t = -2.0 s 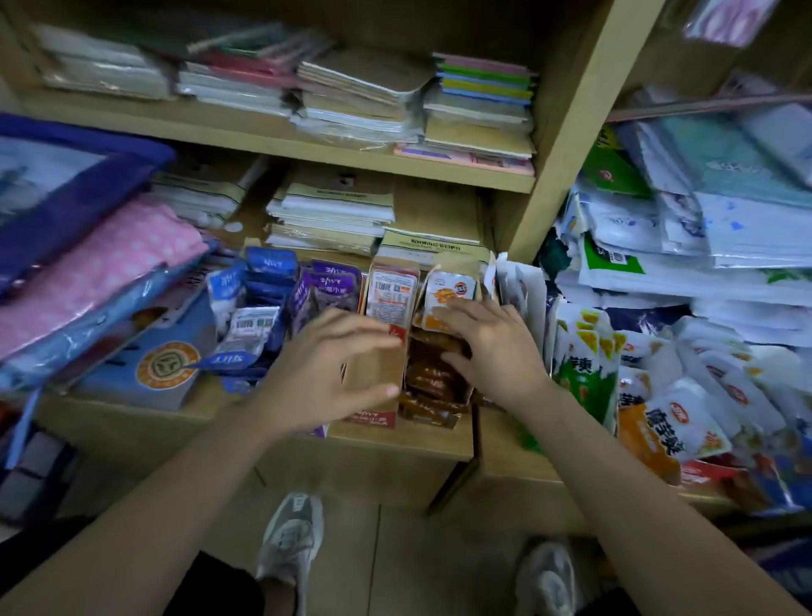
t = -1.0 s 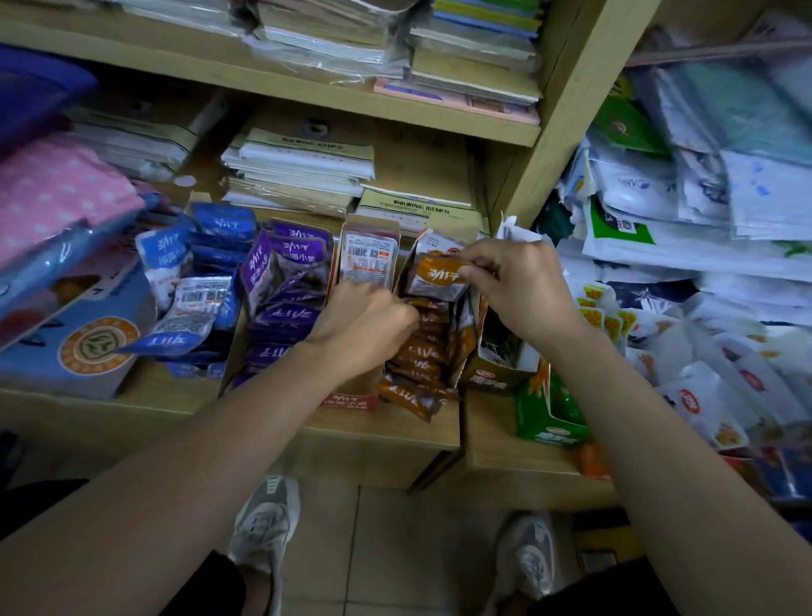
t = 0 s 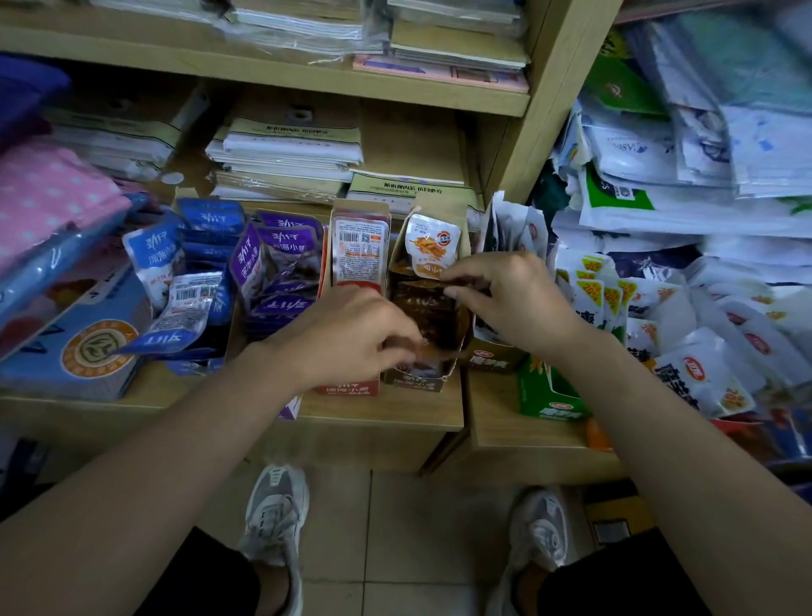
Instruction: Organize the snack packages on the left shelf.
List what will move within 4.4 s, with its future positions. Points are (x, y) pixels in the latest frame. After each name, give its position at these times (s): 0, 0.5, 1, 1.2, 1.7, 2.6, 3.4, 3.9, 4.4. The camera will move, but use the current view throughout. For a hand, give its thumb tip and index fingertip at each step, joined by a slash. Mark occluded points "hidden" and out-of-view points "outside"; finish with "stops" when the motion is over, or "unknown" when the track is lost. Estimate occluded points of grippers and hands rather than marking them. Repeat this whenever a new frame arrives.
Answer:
orange and white snack packet: (422, 357) (423, 334) (412, 378) stops
bunch of red snack packets: (359, 253) (359, 253) (364, 252) (363, 248) (352, 257) hidden (313, 236) stops
bunch of purple snack packets: (279, 286) (279, 286) (279, 286) (279, 286) (279, 286) (271, 306) (265, 292) (274, 292) (273, 291)
left hand: (417, 359)/(430, 341) (423, 336)/(428, 317) (353, 259)/(358, 199) (360, 262)/(364, 206) (354, 238)/(340, 224) (260, 404)/(258, 275) (264, 321)/(245, 311) (265, 385)/(261, 324) (260, 299)/(257, 306)
right hand: (451, 286)/(442, 270) (456, 282)/(446, 268) (422, 311)/(422, 292) (422, 312)/(420, 296) (413, 311)/(414, 293) (296, 266)/(309, 257) (286, 316)/(298, 263) (296, 304)/(303, 273) (282, 323)/(305, 276)

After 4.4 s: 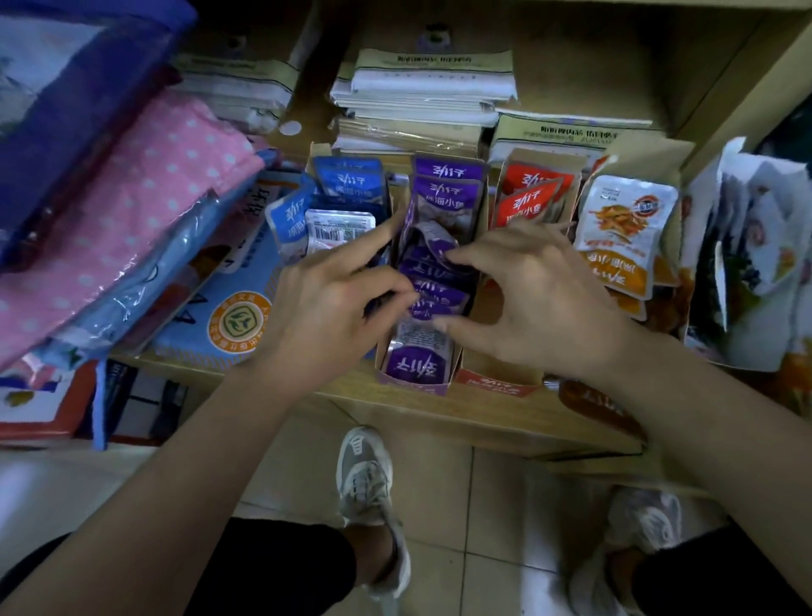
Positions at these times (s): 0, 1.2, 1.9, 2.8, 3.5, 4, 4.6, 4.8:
blue and white snack packet: (291, 221) (289, 233) (251, 250) (215, 193) (267, 198) (316, 209) stops
bunch of purple snack packets: (433, 279) (432, 296) (412, 308) (420, 326) stops
left hand: (412, 285)/(404, 291) (321, 262)/(301, 193) (267, 275)/(240, 292) (210, 187)/(197, 168) (254, 191)/(250, 174) (256, 220)/(267, 184) (301, 246)/(284, 231) (275, 238)/(279, 231)
right hand: (440, 318)/(456, 255) (397, 423)/(402, 382) (400, 278)/(398, 242) (351, 219)/(355, 210) (346, 268)/(338, 255) (322, 249)/(304, 215) (358, 226)/(358, 230) (360, 229)/(358, 234)

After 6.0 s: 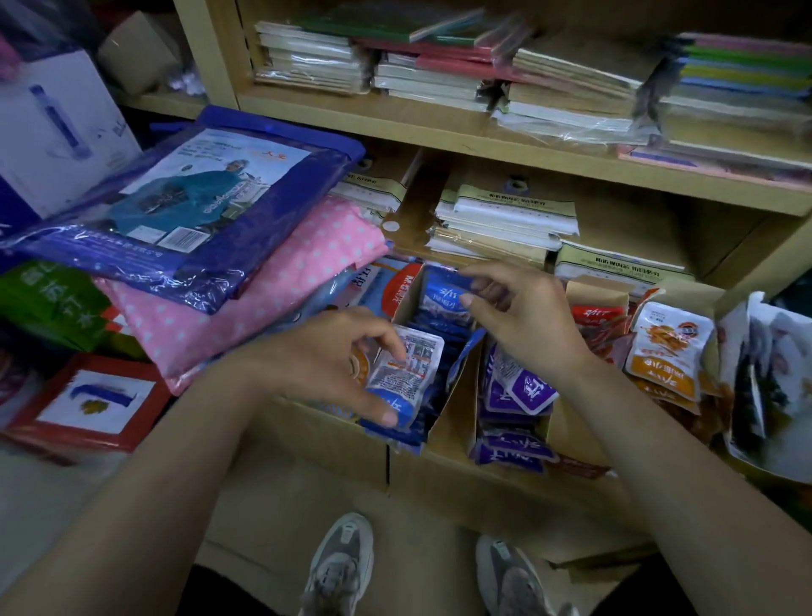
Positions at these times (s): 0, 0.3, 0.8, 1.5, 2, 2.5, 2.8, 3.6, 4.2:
blue and white snack packet: (402, 376) (407, 373) (435, 267) (480, 252) (453, 270) (447, 283) (448, 283) (448, 283) hidden
blue and white snack packet: (464, 354) (464, 354) (464, 354) (464, 354) (464, 354) (464, 354) (464, 354) (454, 342) (465, 273)
left hand: (393, 419)/(403, 366) (380, 411)/(387, 392) (418, 246)/(431, 238) (430, 313)/(432, 304) (416, 298)/(420, 297) (423, 307)/(428, 300) (423, 313)/(430, 302) (418, 288)/(426, 285) (447, 286)/(451, 279)
right hand: (469, 294)/(462, 268) (470, 306)/(456, 295) (446, 292)/(445, 252) (474, 254)/(478, 230) (460, 266)/(460, 248) (467, 281)/(456, 274) (474, 276)/(467, 262) (479, 302)/(473, 302) (511, 259)/(495, 249)

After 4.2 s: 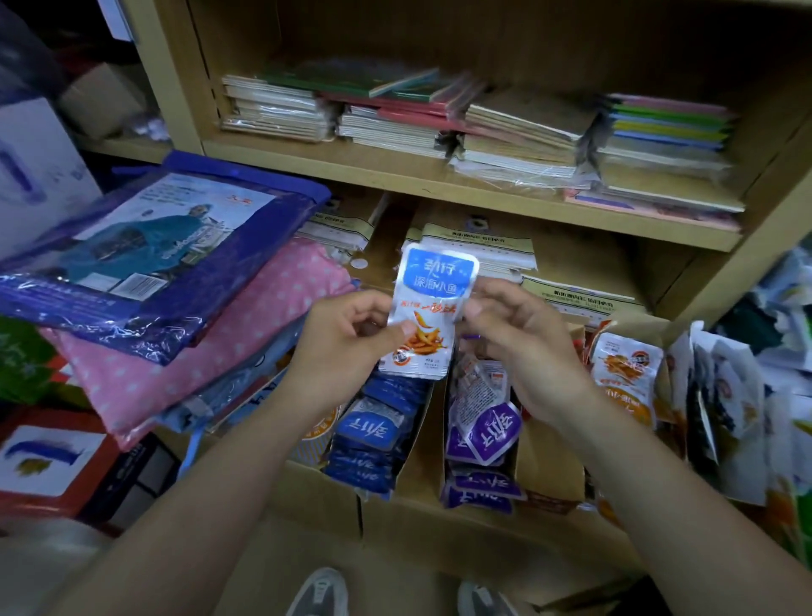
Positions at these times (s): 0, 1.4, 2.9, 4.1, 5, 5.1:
blue and white snack packet: (426, 312) (406, 317) (413, 308) stops
left hand: (409, 326)/(413, 319) (384, 346)/(387, 344) (371, 353)/(365, 346) (366, 371)/(357, 371) (399, 444)/(418, 428) (392, 445)/(413, 418)
right hand: (468, 300)/(454, 289) (433, 324)/(429, 312) (399, 393)/(412, 337) (397, 392)/(395, 362) (415, 375)/(416, 366) (415, 375)/(416, 368)

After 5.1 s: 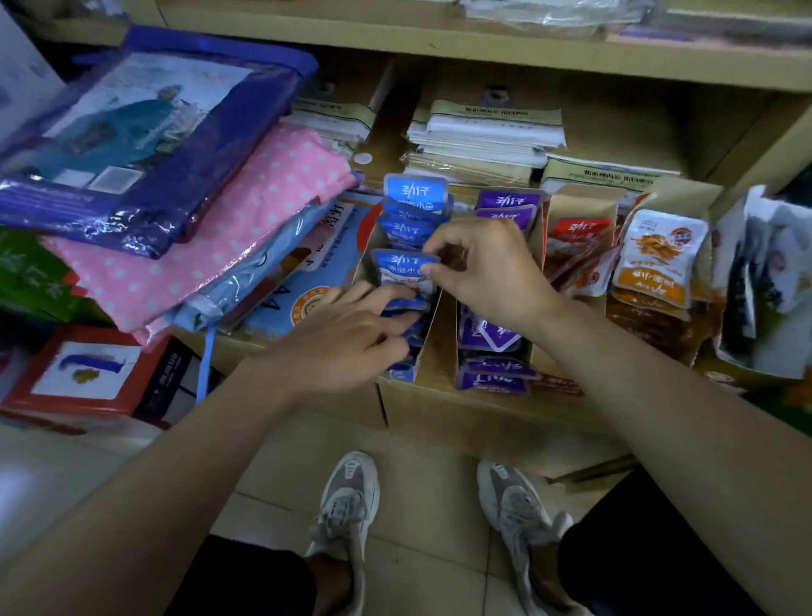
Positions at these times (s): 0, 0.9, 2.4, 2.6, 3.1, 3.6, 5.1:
left hand: (402, 333)/(425, 311) (406, 304)/(420, 292) (372, 353)/(365, 308) (372, 342)/(375, 325) (383, 337)/(382, 309) (389, 325)/(379, 305) (366, 324)/(365, 286)
right hand: (425, 264)/(426, 258) (423, 259)/(424, 252) (396, 288)/(397, 248) (397, 282)/(398, 251) (406, 266)/(413, 245) (421, 258)/(439, 256) (419, 278)/(407, 241)

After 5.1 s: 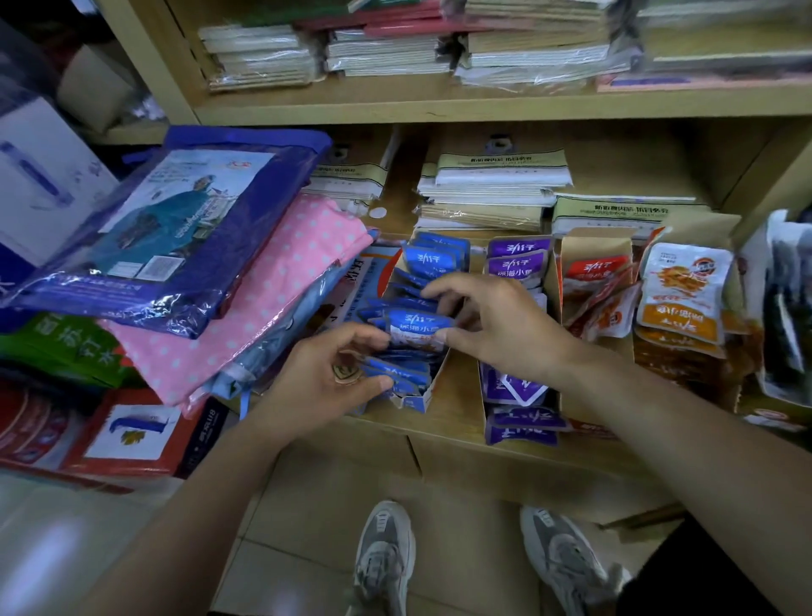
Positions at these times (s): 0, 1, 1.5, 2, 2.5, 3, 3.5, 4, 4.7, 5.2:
left hand: (390, 380)/(387, 343) (380, 364)/(379, 324) (409, 402)/(383, 341) (377, 331)/(371, 312) (381, 379)/(375, 327) (391, 358)/(383, 309) (414, 388)/(415, 270) (409, 397)/(410, 338) (394, 405)/(393, 362) (398, 398)/(403, 363)
right hand: (438, 331)/(423, 296) (417, 360)/(424, 320) (387, 435)/(444, 352) (387, 446)/(422, 349) (412, 431)/(428, 375) (418, 380)/(424, 355) (459, 325)/(449, 270) (448, 327)/(431, 288) (428, 304)/(428, 269) (417, 337)/(413, 272)

